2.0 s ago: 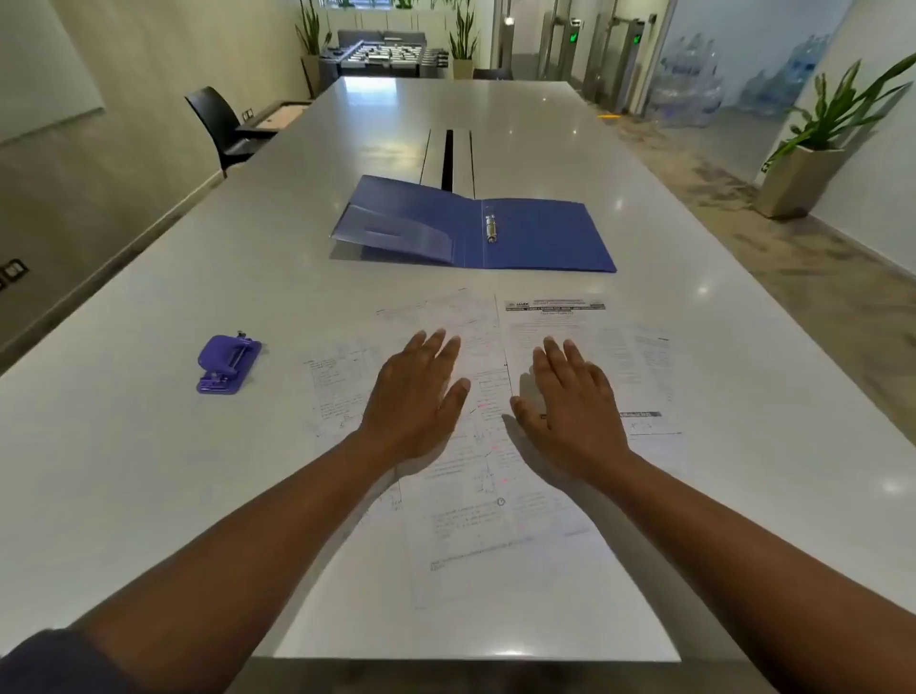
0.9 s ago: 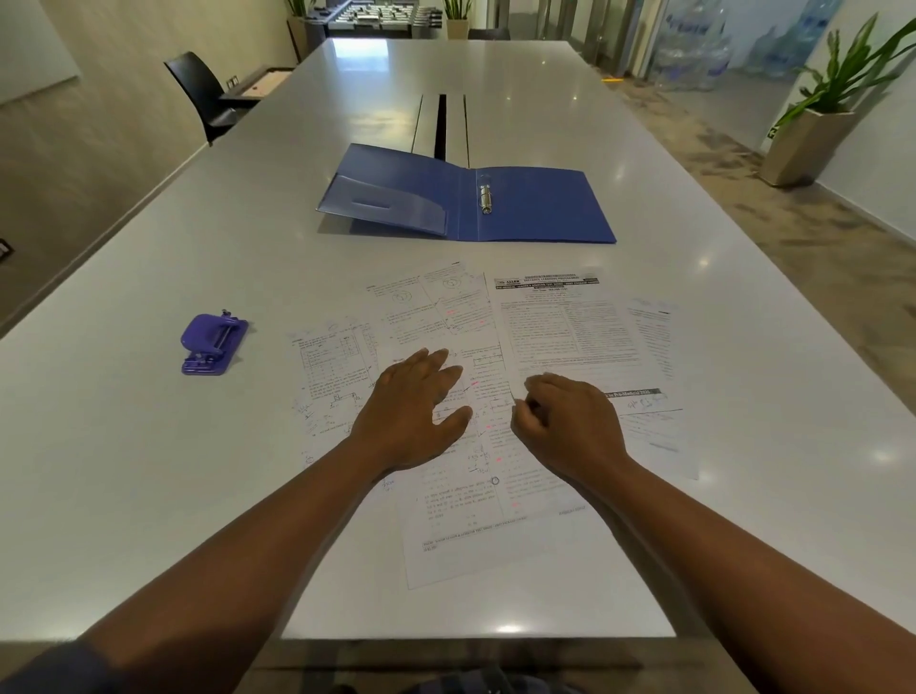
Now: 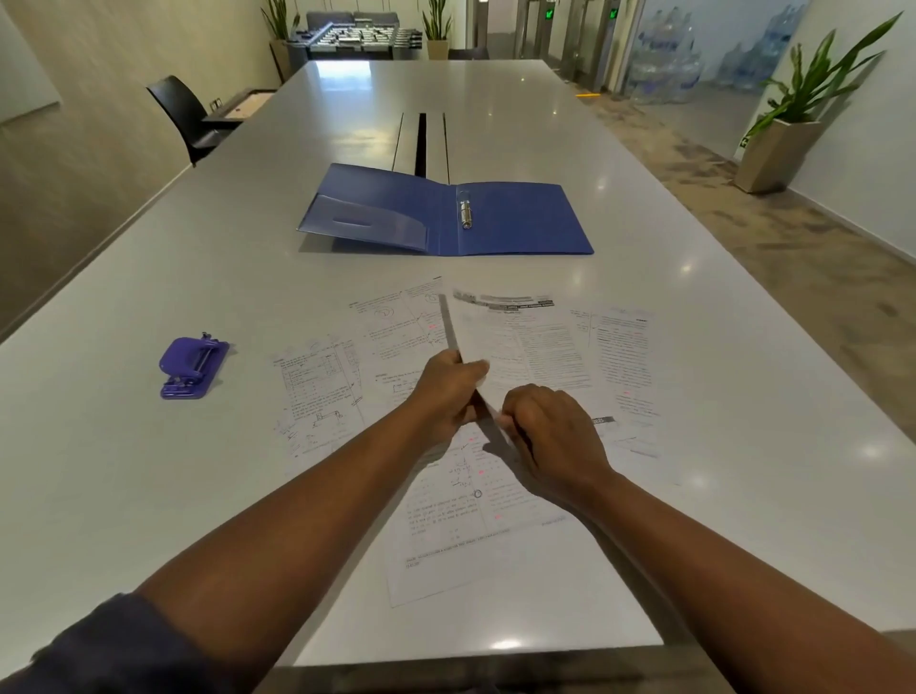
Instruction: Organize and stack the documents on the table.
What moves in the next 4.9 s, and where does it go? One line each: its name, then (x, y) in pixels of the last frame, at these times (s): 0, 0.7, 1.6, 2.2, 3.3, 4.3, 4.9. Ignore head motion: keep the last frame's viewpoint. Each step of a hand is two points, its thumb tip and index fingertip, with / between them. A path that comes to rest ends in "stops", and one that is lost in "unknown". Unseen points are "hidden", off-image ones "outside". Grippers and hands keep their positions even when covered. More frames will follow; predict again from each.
printed cover sheet with black banners: (527, 358) (484, 319) (476, 378) (479, 379) (502, 356) (506, 349) (507, 349)
two-column worksheet with red marks: (472, 489) (472, 489) (474, 520) (477, 522) (492, 523) (493, 517) (485, 497)
left hand: (487, 369)/(490, 363) (424, 344)/(432, 321) (388, 419)/(369, 363) (386, 418)/(370, 361) (396, 354)/(372, 322) (425, 421)/(416, 359) (409, 356)/(393, 364)
right hand: (503, 409)/(514, 420) (541, 351)/(531, 343) (526, 382)/(514, 378) (530, 383)/(517, 376) (557, 371)/(544, 358) (563, 370)/(552, 359) (564, 370)/(553, 357)

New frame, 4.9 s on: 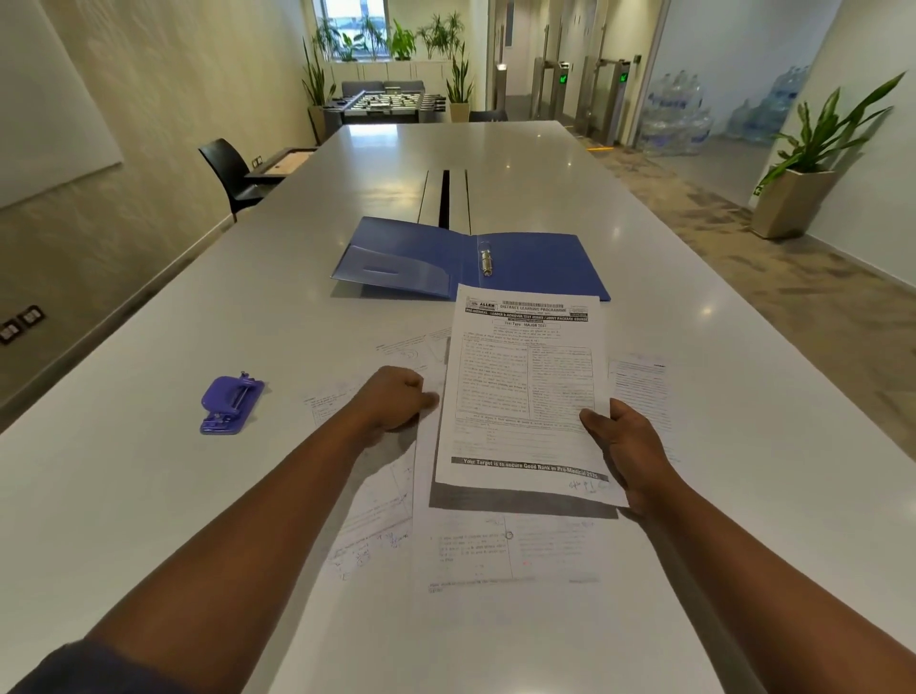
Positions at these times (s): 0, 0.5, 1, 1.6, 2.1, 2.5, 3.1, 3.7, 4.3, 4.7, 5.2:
two-column worksheet with red marks: (508, 537) (413, 386) (402, 317) (482, 370) (485, 398) (479, 385) (502, 319) (506, 321) (503, 363) (489, 417) (489, 428)
two-column worksheet with dense text: (641, 389) (641, 389) (641, 389) (641, 389) (641, 389) (641, 389) (641, 389) (641, 389) (641, 389) (607, 409) (626, 416)
left hand: (433, 398)/(418, 405) (400, 264)/(401, 293) (405, 161)/(394, 195) (384, 250)/(382, 289) (398, 290)/(405, 317) (419, 295)/(415, 300) (449, 285)/(445, 263) (443, 318)/(444, 302) (452, 336)/(456, 334) (440, 394)/(448, 388) (437, 398)/(445, 399)
right hand: (583, 414)/(572, 401) (587, 411)/(574, 395) (585, 406)/(574, 390) (583, 369)/(559, 370) (573, 353)/(549, 358) (553, 364)/(545, 358) (565, 343)/(563, 322) (547, 372)/(545, 346) (551, 399)/(541, 368) (611, 415)/(650, 398) (608, 430)/(673, 411)

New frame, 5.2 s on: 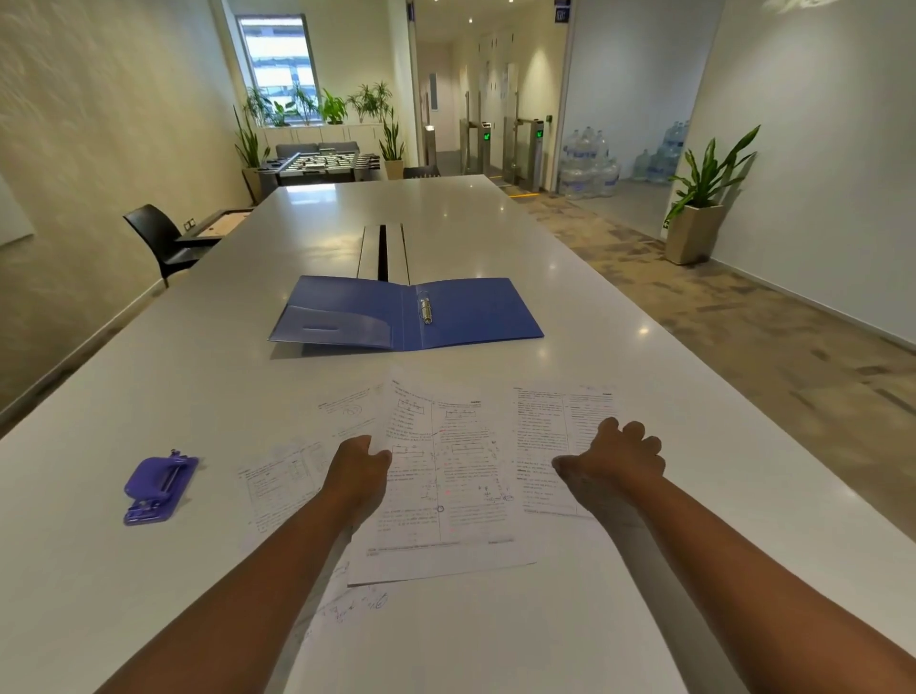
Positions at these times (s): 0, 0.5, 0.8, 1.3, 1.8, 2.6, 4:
two-column worksheet with red marks: (439, 475) (438, 477) (438, 475) (437, 469) (402, 429) (375, 432) hidden
two-column worksheet with dense text: (565, 446) (563, 447) (565, 454) (574, 447) (556, 401) (465, 397) (473, 376)
left hand: (385, 451)/(393, 451) (383, 450)/(387, 447) (384, 451)/(389, 446) (381, 451)/(387, 445) (357, 408)/(361, 407) (375, 354)/(409, 362) (415, 381)/(415, 370)
right hand: (552, 461)/(609, 435) (569, 458)/(628, 433) (574, 465)/(618, 442) (635, 431)/(630, 437) (624, 376)/(616, 392) (528, 365)/(528, 376) (514, 404)/(508, 381)

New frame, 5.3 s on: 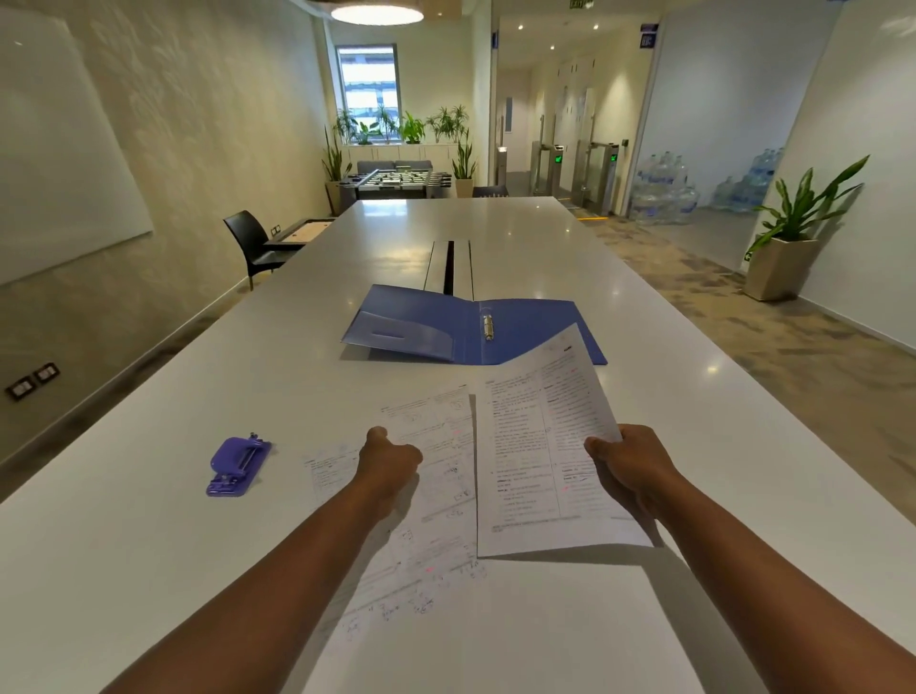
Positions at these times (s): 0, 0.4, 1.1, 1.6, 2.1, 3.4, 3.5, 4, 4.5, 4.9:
two-column worksheet with dense text: (547, 451) (508, 447) (496, 460) (497, 458) (497, 458) (520, 431) (527, 426) (548, 429) (577, 408) (570, 380)
worksheet with circle diagrams: (432, 479) (419, 484) (413, 491) (414, 491) (415, 486) (424, 425) (424, 417) (437, 370) (457, 390) (467, 424)
left hand: (415, 453)/(381, 430) (401, 466)/(393, 462) (406, 456)/(387, 444) (407, 438)/(381, 420) (416, 427)/(386, 411) (410, 383)/(414, 402) (411, 376)/(412, 394) (412, 304)/(423, 305) (399, 308)/(412, 309) (406, 369)/(417, 375)
right hand: (591, 442)/(589, 439) (551, 440)/(546, 441) (538, 449)/(538, 450) (537, 449)/(537, 450) (534, 445)/(533, 449) (555, 436)/(549, 431) (562, 434)/(556, 428) (580, 434)/(575, 425) (567, 416)/(559, 409) (556, 394)/(535, 397)

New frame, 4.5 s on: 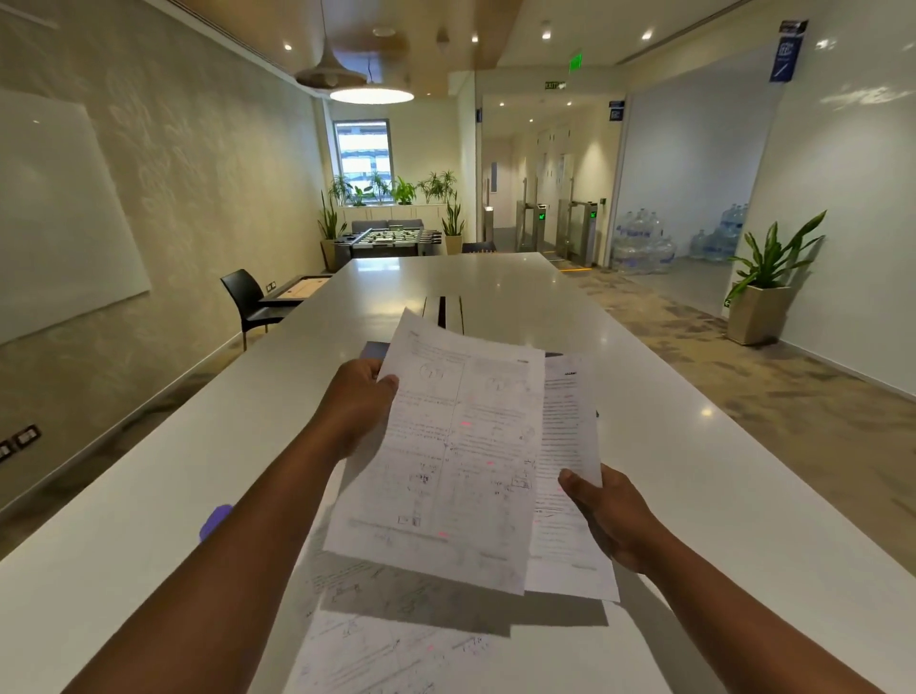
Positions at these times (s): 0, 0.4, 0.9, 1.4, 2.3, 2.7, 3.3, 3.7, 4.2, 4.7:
two-column worksheet with dense text: (570, 465) (561, 438) hidden hidden hidden hidden hidden hidden hidden hidden
worksheet with circle diagrams: (451, 451) (462, 485) (476, 501) (488, 440) (494, 451) (498, 455) (488, 470) (403, 534) (413, 560) (411, 561)
worksheet with tables and blue notes: (386, 641) (386, 641) (386, 641) (386, 641) (386, 641) (386, 641) (386, 641) (386, 641) (320, 646) (309, 627)
left hand: (393, 371)/(406, 371) (400, 429)/(411, 436) (412, 445)/(418, 451) (429, 409)/(422, 394) (412, 401)/(429, 408) (407, 409)/(442, 422) (449, 462)/(449, 445) (372, 534)/(382, 514) (335, 545)/(312, 521) (340, 554)/(318, 516)
right hand: (561, 474)/(552, 466) (549, 452)/(528, 456) (533, 455)/(521, 453) (547, 450)/(539, 434) (536, 471)/(531, 452) (525, 483)/(522, 461) (520, 485)/(517, 460) (450, 545)/(433, 524) (474, 564)/(450, 547) (474, 562)/(451, 549)

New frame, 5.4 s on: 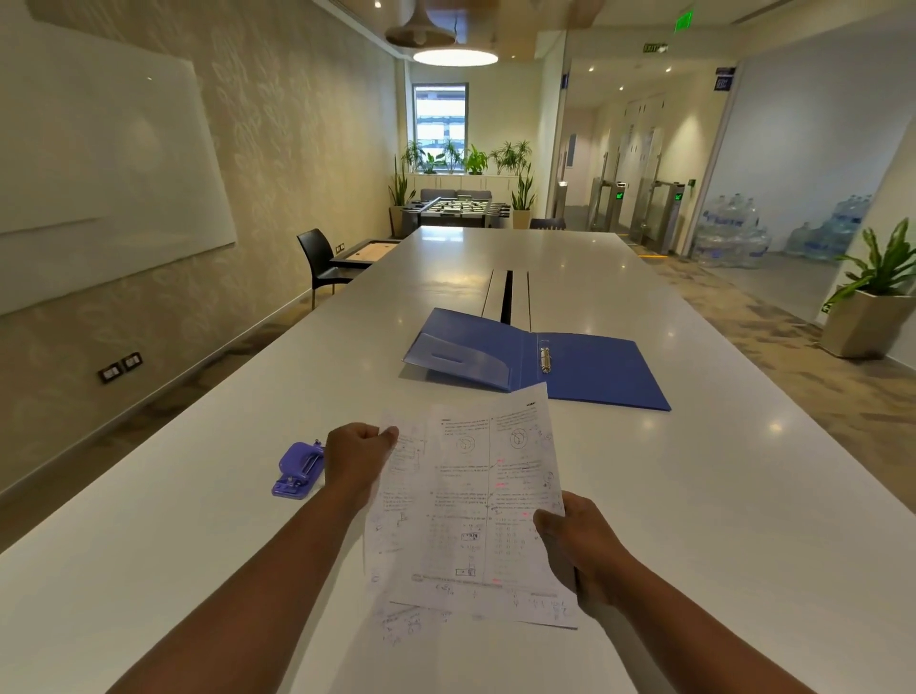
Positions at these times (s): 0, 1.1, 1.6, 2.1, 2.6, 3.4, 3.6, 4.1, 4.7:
worksheet with circle diagrams: (491, 508) (611, 424) hidden hidden hidden hidden hidden hidden hidden
worksheet with tables and blue notes: (401, 508) (516, 457) (546, 474) (580, 418) (599, 448) (600, 449) (594, 452) (558, 484) (448, 495)
left hand: (395, 432)/(385, 448) (429, 334)/(436, 342) (446, 372)/(446, 378) (493, 354)/(486, 335) (527, 410)/(524, 394) (528, 435)/(525, 415) (522, 429)/(519, 416) (503, 451)/(500, 440) (366, 458)/(360, 450)
right hand: (544, 529)/(519, 506) (594, 470)/(580, 450) (602, 439)/(566, 451) (621, 432)/(610, 414) (613, 464)/(610, 438) (603, 483)/(603, 453) (609, 470)/(601, 454) (589, 471)/(582, 459) (505, 496)/(494, 485)

